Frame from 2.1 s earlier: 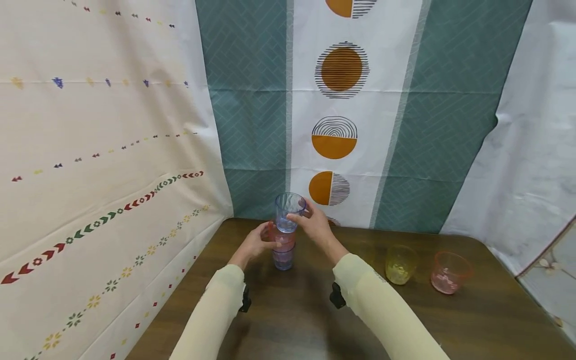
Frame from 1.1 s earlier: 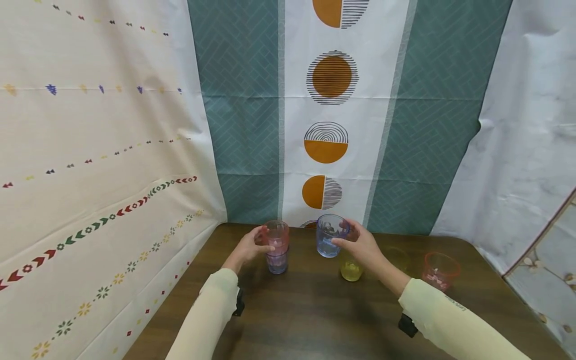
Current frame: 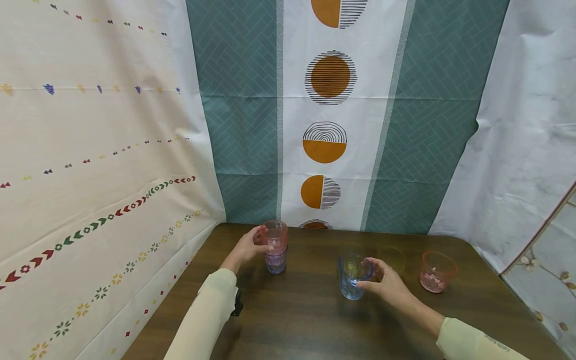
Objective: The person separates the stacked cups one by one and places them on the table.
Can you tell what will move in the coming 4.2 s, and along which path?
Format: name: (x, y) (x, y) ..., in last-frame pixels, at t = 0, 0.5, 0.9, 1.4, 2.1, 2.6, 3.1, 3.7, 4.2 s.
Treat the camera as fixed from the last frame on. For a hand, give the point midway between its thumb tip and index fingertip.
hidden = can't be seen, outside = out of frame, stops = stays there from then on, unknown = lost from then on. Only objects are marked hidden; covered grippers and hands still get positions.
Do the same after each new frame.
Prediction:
blue plastic cup: (355, 278) (356, 289) (354, 289) (355, 290) (351, 286) stops
right hand: (359, 272) (361, 282) (359, 284) (359, 285) (363, 281) (359, 257) (337, 241) (305, 226) (293, 225)

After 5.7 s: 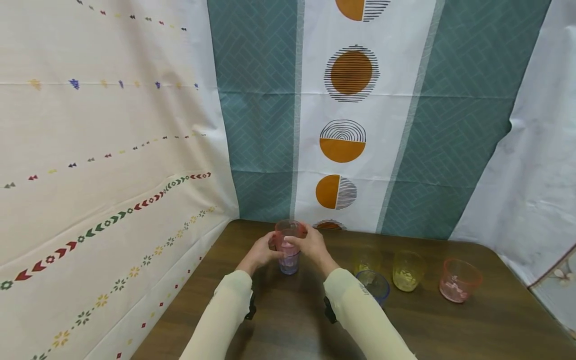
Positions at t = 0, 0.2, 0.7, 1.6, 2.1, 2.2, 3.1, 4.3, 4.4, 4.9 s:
pink plastic cup: (288, 236) (288, 235) (290, 230) (318, 217) (343, 219) (349, 222) (413, 249) (427, 296) (428, 298) (428, 308)
right hand: (289, 231) (289, 230) (292, 221) (321, 208) (345, 209) (352, 212) (415, 238) (423, 283) (423, 284) (419, 292)

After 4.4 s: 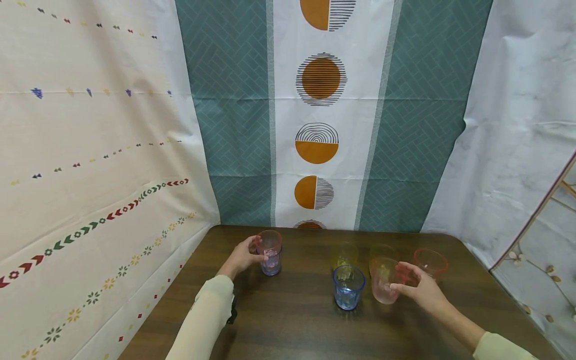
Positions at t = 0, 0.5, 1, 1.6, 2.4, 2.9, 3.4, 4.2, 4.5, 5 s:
right hand: (394, 274) (392, 282) (393, 284) (394, 264) (374, 242) (350, 230) (326, 218) (296, 215) (286, 222) (278, 236)

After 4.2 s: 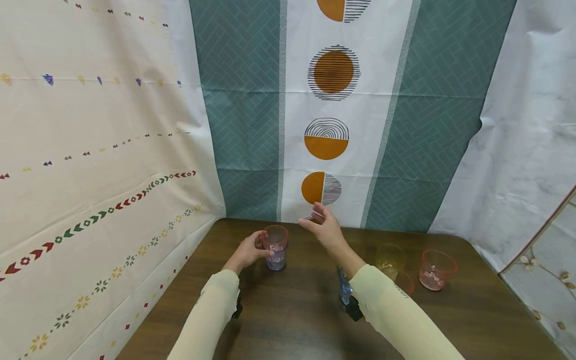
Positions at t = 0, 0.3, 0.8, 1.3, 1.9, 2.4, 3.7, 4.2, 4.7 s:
pink plastic cup: (275, 242) (275, 242) (275, 242) (276, 242) (277, 240) (280, 230) (332, 213) (382, 217) (422, 234)
right hand: (305, 211) (294, 218) (285, 232) (279, 237) (278, 235) (282, 222) (338, 204) (394, 209) (436, 229)

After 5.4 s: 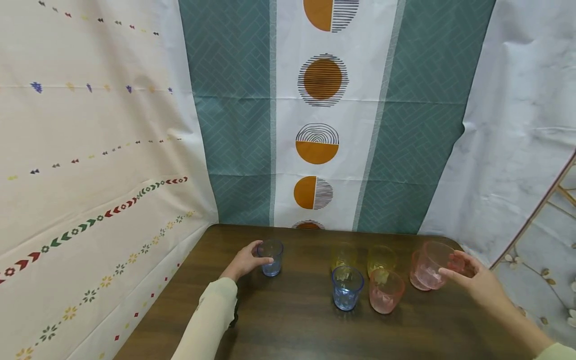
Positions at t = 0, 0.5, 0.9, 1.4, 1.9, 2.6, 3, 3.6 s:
pink plastic cup: (434, 265) (434, 287) (434, 296) stops
blue plastic cup: (270, 258) (270, 258) (270, 258) (273, 257) (281, 253) (300, 251) (307, 254) (309, 260)
left hand: (264, 251) (264, 251) (264, 251) (266, 252) (275, 246) (296, 245) (301, 248) (303, 253)
right hand: (446, 263) (446, 284) (441, 292) stops

